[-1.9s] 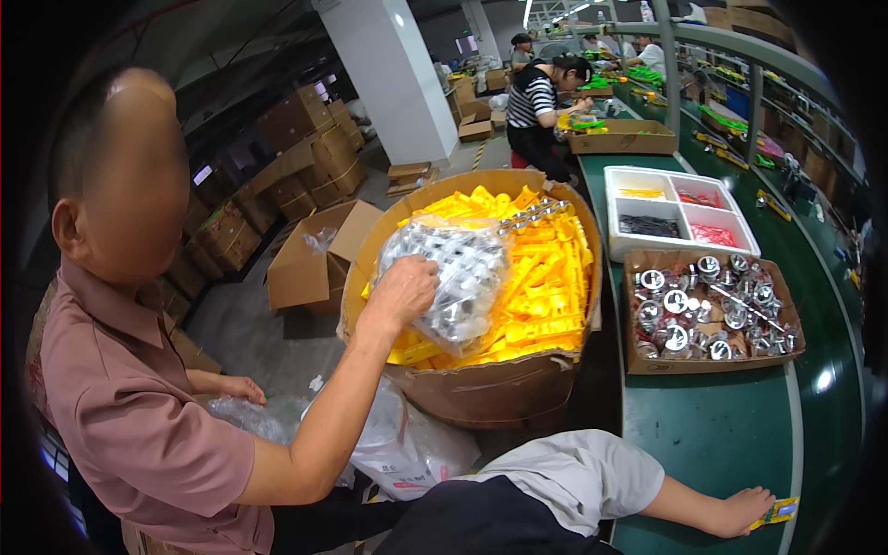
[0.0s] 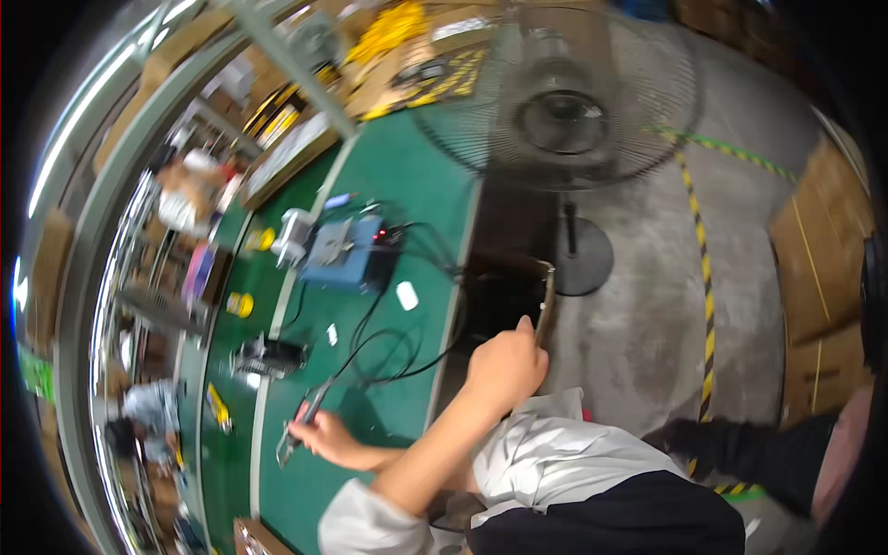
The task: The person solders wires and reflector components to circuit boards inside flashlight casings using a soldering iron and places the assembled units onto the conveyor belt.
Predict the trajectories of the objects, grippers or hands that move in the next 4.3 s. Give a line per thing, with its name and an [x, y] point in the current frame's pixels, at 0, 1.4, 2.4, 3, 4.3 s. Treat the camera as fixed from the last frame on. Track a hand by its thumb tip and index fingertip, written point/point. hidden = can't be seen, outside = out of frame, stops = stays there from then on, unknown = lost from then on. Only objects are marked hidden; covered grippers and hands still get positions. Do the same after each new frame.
soldering iron: [302, 420] [311, 475] [315, 477] [330, 393] [338, 405]
left hand: [508, 351]/[498, 329] [497, 336]/[498, 305] [520, 323]/[521, 317] [476, 488]/[485, 463] [292, 227]/[289, 195]
right hand: [296, 395]/[304, 398] [285, 446]/[288, 438] [304, 475]/[299, 468] [320, 402]/[323, 400] [317, 407]/[321, 403]

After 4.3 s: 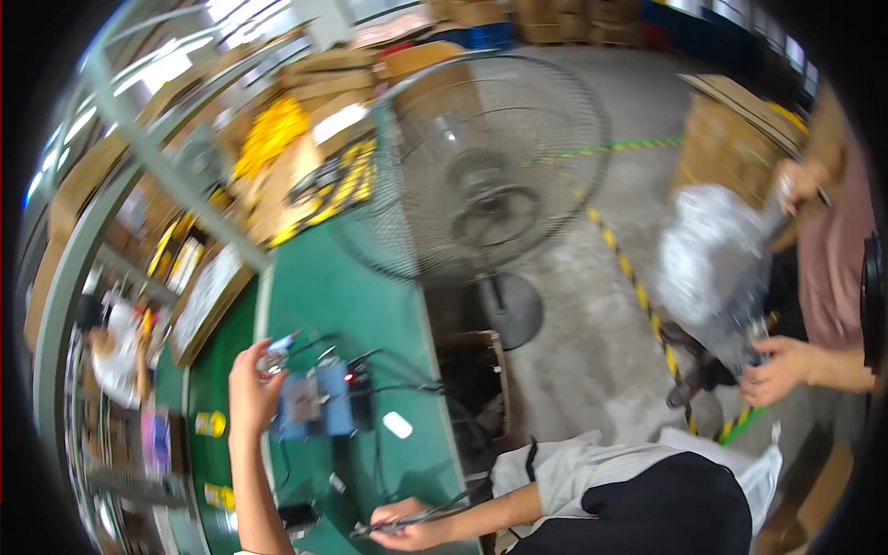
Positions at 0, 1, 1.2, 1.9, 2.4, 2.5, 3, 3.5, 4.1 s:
soldering iron: [395, 524] [428, 502] [434, 498] [425, 499] [420, 514] [415, 525] [425, 517] [408, 497] [415, 486]
yellow flashlight casing: [219, 495] hidden hidden hidden outside outside outside stops
left hand: [282, 377]/[268, 345] [228, 512]/[209, 505] [240, 512]/[219, 507] [235, 507]/[229, 508] outside outside outside outside outside
right hand: [378, 535]/[379, 529] [380, 520]/[385, 516] [380, 521]/[384, 517] [385, 523]/[386, 518] [398, 534]/[397, 529] [401, 536]/[400, 530] [424, 517]/[424, 507] [405, 491]/[415, 490] [412, 481]/[417, 478]

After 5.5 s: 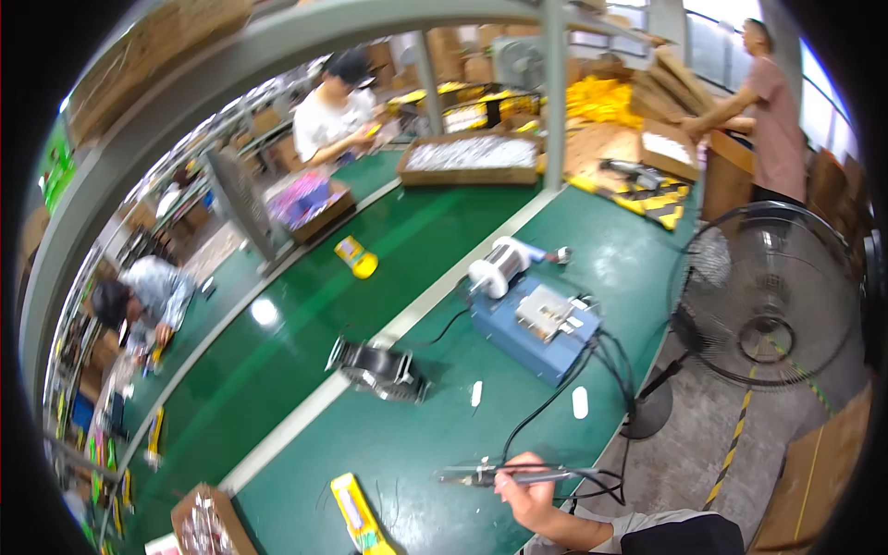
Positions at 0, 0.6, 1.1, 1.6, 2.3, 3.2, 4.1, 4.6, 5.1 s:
soldering iron: [506, 476] [524, 471] [517, 469] [512, 469] [471, 519] [469, 518] [463, 520] stops
left hand: outside [363, 553]/[365, 552] [376, 554]/[368, 549] [385, 554]/[382, 552] [411, 550]/[401, 553] stops
right hand: [498, 479]/[504, 473] [526, 467]/[528, 459] [521, 462]/[524, 458] [517, 462]/[518, 459] [462, 517]/[483, 503] [459, 518]/[484, 503] [455, 515]/[477, 507] [454, 516]/[474, 507] [448, 519]/[473, 505]

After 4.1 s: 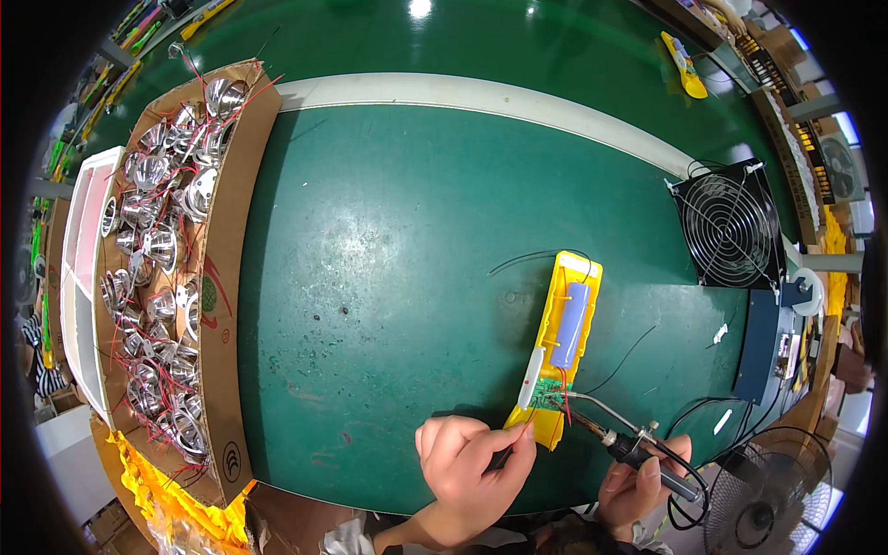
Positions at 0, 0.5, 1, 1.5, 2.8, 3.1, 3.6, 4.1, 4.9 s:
left hand: [516, 429]/[517, 433] [518, 427]/[518, 431] [520, 426]/[518, 431] [522, 425]/[522, 430] [518, 433]/[526, 422] [521, 426]/[530, 419] [532, 415]/[528, 419] [535, 416]/[531, 421] [534, 417]/[533, 424]
right hand: [657, 456]/[656, 452] [654, 457]/[653, 449] [654, 458]/[653, 446] [655, 457]/[656, 444] [671, 460]/[668, 449] [675, 461]/[671, 451] [666, 444]/[664, 440] [667, 447]/[663, 438] [665, 453]/[668, 445]

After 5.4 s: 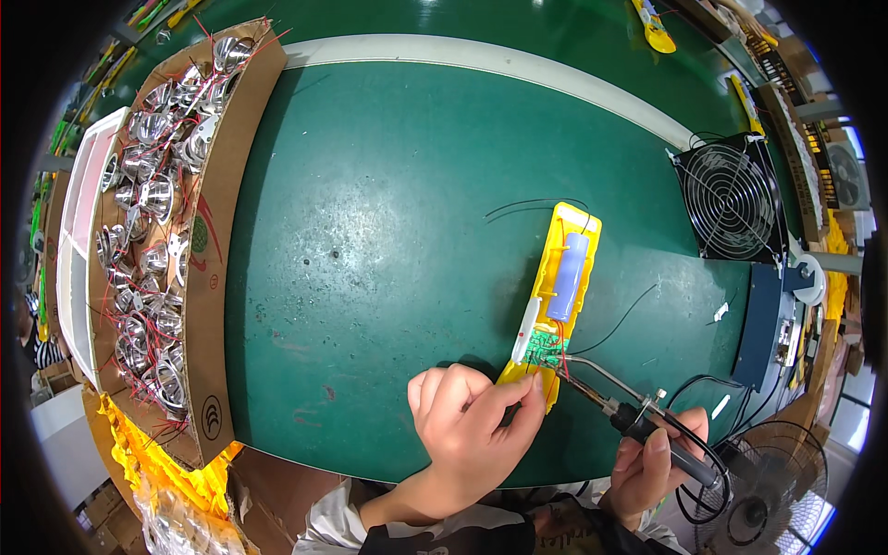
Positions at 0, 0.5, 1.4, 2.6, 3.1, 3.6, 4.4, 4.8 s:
soldering iron: [642, 426] [646, 429] [658, 434] [655, 404] [654, 374] [670, 379] [683, 375] [682, 368]
yellow flashlight casing: [556, 305] [556, 305] [556, 307] outside outside stops
yellow flashlight casing: [652, 24] [652, 24] [652, 24] [652, 24] [652, 24] [618, 160] [523, 313] [492, 316]
left hand: [525, 380]/[524, 387] [528, 380]/[526, 386] [519, 377]/[520, 382] outside [597, 22]/[572, 25] [491, 181]/[466, 198] [515, 333]/[464, 277] [398, 370]/[330, 292]
right hand: [666, 429]/[669, 423] [670, 432]/[672, 426] [680, 441]/[678, 433] [663, 412]/[661, 410] [672, 415]/[669, 415] [686, 398]/[677, 400] [695, 390]/[691, 391] [699, 391]/[695, 387]

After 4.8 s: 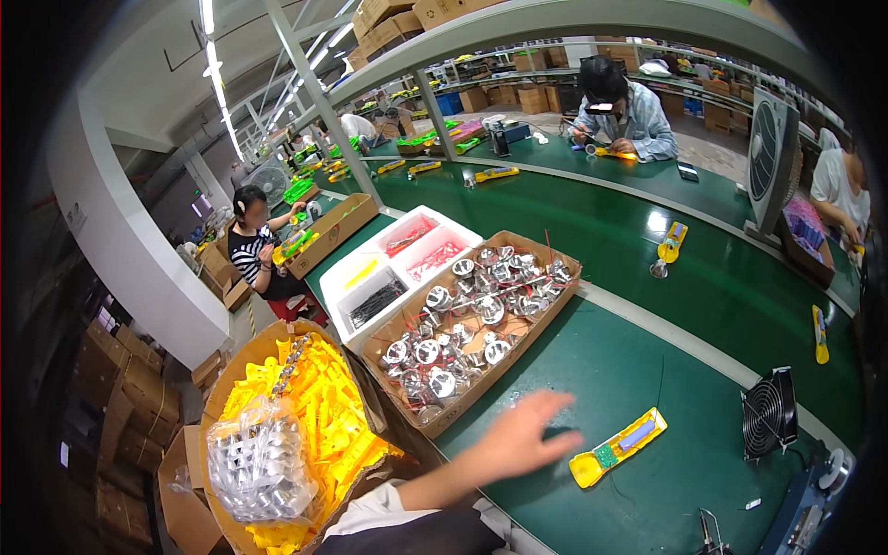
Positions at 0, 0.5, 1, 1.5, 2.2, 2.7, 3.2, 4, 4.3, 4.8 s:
soldering iron: [710, 538] [708, 528] [707, 536] outside outside outside outside [688, 541] [667, 514] [650, 517]
silver reflector with red wires: hidden hidden [453, 318] [553, 414] [551, 409] [557, 407] [555, 433] [552, 478] [553, 484] [556, 487]
silver reflector with red wires: hidden hidden hidden [533, 416] [528, 424] [521, 416] [514, 408] stops
left hand: [575, 438]/[566, 397] [473, 354]/[463, 334] [462, 333]/[460, 306] [547, 432]/[550, 395] [527, 433]/[536, 413] [545, 423]/[555, 416] [552, 443]/[552, 439] [574, 472]/[569, 474] [571, 479]/[565, 480] [573, 482]/[567, 483]
right hand: outside [717, 554]/[717, 549] outside outside outside outside outside [701, 534]/[703, 539] [669, 504]/[680, 515] [658, 508]/[666, 521]

